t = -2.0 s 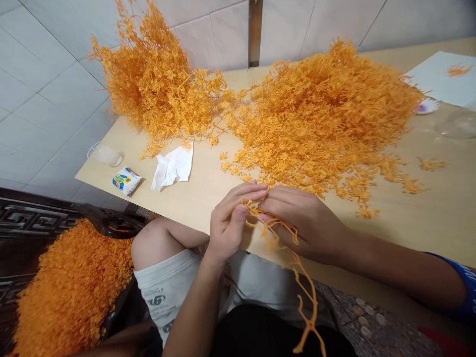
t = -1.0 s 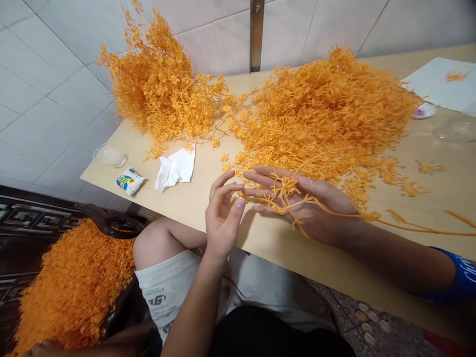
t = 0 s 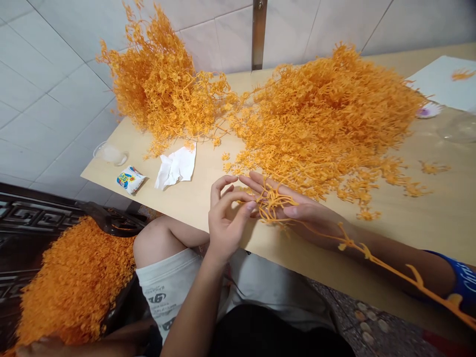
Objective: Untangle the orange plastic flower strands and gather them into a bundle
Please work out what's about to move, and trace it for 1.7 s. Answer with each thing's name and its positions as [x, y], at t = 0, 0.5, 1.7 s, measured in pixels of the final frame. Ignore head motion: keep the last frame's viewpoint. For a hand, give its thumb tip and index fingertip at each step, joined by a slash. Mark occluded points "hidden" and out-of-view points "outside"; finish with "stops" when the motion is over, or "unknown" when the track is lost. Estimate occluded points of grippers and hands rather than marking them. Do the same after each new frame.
long orange plastic stem: [327, 236] [308, 244] [272, 226]
left hand: [252, 202]/[255, 202] [264, 209]/[265, 205] [253, 205]/[271, 198]
right hand: [276, 209]/[248, 174] [268, 211]/[250, 174] [254, 220]/[269, 240]

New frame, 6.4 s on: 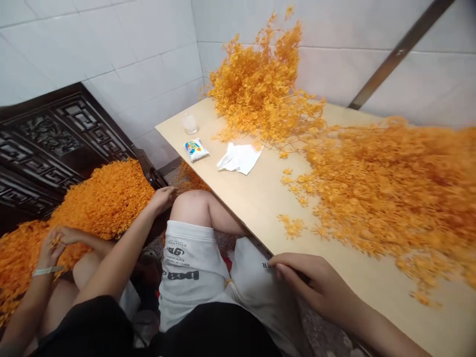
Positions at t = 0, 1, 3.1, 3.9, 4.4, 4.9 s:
bunch of orange plastic flowers: [398, 188] [398, 188] outside outside hidden hidden
left hand: [157, 181]/[158, 181] [316, 198]/[345, 165] unknown
right hand: [280, 265]/[269, 271] [326, 224]/[323, 198] unknown

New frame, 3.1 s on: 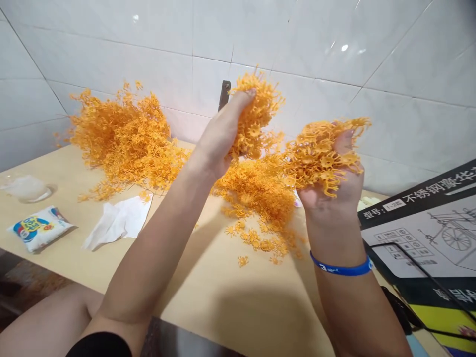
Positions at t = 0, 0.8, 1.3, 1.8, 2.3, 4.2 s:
bunch of orange plastic flowers: [290, 144] [304, 141] [335, 142] [303, 142] [269, 137] [260, 209]
left hand: [246, 92]/[261, 103] [316, 150]/[294, 116] [320, 172]/[336, 113] [334, 146]/[296, 112] [292, 120]/[292, 113] [273, 100]/[288, 120]
right hand: [344, 128]/[320, 132] [317, 143]/[300, 126] unknown

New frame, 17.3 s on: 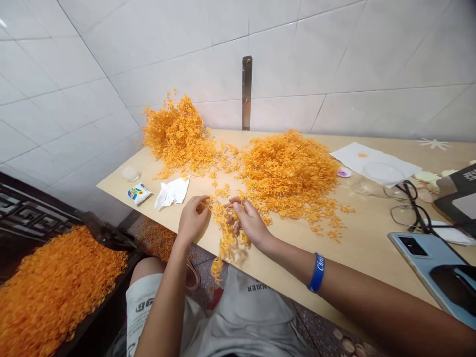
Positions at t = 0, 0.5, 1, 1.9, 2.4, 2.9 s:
branched orange plastic flower strand: [225, 233] [220, 243] [226, 249] [225, 253] [226, 260] [228, 257]
left hand: [206, 207]/[210, 198] [206, 208]/[214, 201] [212, 215]/[215, 193] [221, 222]/[224, 208] [225, 223]/[226, 218] [223, 223]/[221, 224]
right hand: [232, 203]/[228, 203] [225, 207]/[219, 203] [228, 228]/[219, 199] [213, 223]/[217, 228] [217, 225]/[223, 235] [214, 219]/[226, 228]

